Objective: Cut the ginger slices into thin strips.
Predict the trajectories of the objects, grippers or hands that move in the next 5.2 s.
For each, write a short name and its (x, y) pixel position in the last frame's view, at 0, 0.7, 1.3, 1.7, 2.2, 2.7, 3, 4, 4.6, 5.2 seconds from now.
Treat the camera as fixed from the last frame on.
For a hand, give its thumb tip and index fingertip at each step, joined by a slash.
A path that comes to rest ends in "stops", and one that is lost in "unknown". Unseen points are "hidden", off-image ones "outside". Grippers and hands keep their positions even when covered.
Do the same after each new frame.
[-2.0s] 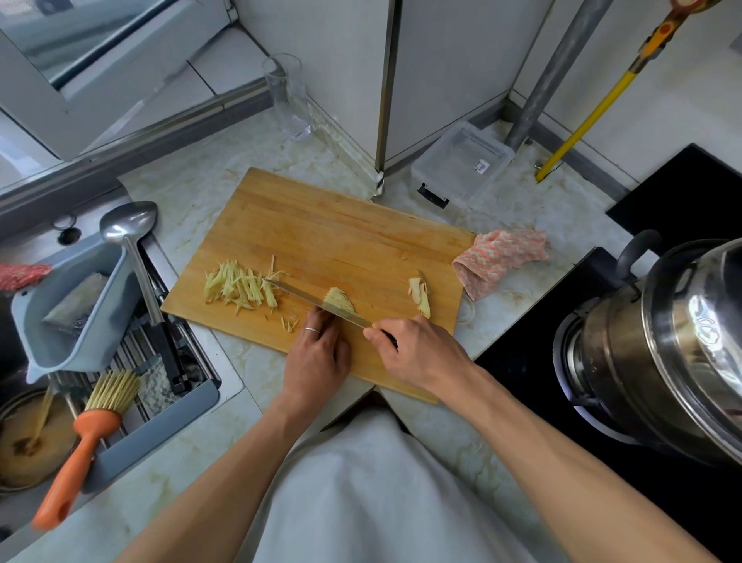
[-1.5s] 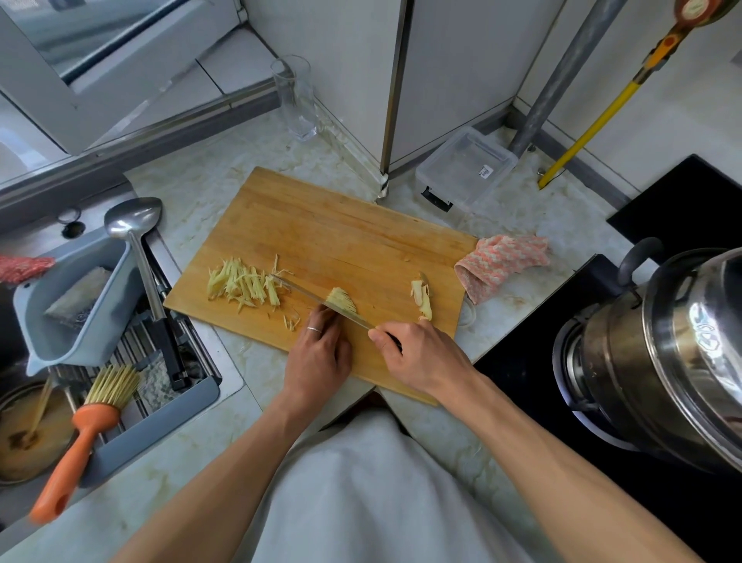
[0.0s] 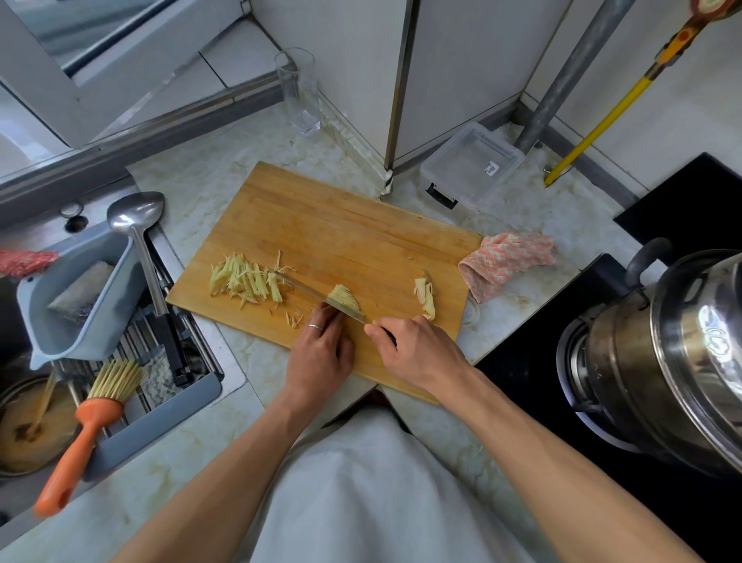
kitchen knife with black handle: (332, 303) (337, 308) (358, 292) (348, 304) (339, 299) (349, 288) (357, 282) (344, 307) (338, 305) (332, 300)
left hand: (341, 333)/(344, 311) (341, 334)/(343, 313) (327, 333)/(328, 313) (335, 332)/(334, 307) (336, 334)/(335, 308) (335, 331)/(334, 309) (341, 325)/(343, 304) (339, 335)/(337, 314) stops
right hand: (368, 322)/(389, 344) (373, 325)/(386, 343) (394, 315)/(420, 345) (382, 321)/(406, 352) (373, 319)/(395, 346) (386, 311)/(411, 340) (392, 309)/(418, 340) (375, 324)/(395, 353) (372, 323)/(391, 346) (365, 319)/(386, 341)

